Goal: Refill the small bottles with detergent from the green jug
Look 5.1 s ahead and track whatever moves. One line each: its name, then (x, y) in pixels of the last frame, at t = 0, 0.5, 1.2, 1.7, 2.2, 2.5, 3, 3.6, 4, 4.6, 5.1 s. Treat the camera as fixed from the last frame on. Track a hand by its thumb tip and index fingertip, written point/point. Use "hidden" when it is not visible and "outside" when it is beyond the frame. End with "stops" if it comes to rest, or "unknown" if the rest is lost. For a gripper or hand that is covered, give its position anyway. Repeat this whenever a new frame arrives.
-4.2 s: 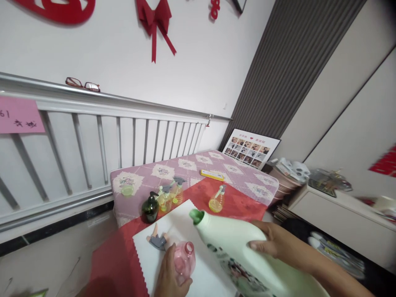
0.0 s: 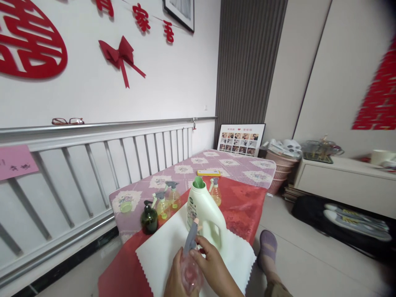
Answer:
pink translucent bottle: (190, 272) (190, 274) (190, 273) (187, 275) hidden hidden hidden (186, 278) (186, 284) (187, 296) (188, 293)
gray and pink spray head: (191, 237) (190, 238) (192, 238) (192, 243) (192, 245) (190, 246) (188, 245) (193, 243) (195, 247) (190, 254) (188, 253)
left hand: (193, 276)/(180, 250) (193, 277)/(181, 249) (188, 272)/(178, 249) (189, 274)/(179, 248) (197, 250)/(189, 247) (197, 252)/(190, 243) (193, 254)/(193, 243) (191, 286)/(181, 251) unknown
right hand: (192, 251)/(186, 241) (192, 249)/(186, 237) (191, 250)/(185, 245) (187, 252)/(187, 244) (190, 244)/(187, 243) (190, 247)/(186, 240) (187, 253)/(189, 241) (187, 258)/(187, 246) (189, 265)/(187, 254) (187, 270)/(182, 264) (186, 268)/(181, 255)

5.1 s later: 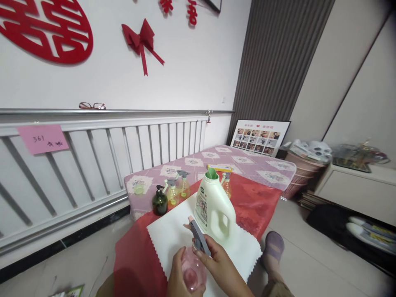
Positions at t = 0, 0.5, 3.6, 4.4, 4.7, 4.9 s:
pink translucent bottle: (193, 271) (194, 269) hidden (190, 281) (193, 283) (193, 284)
gray and pink spray head: (198, 236) (197, 236) (195, 242) (193, 245) stops
right hand: (195, 248)/(191, 237) (196, 246)/(188, 233) (195, 258)/(181, 235) (194, 262)/(188, 252) (195, 262)/(197, 258) (196, 263)/(198, 258)

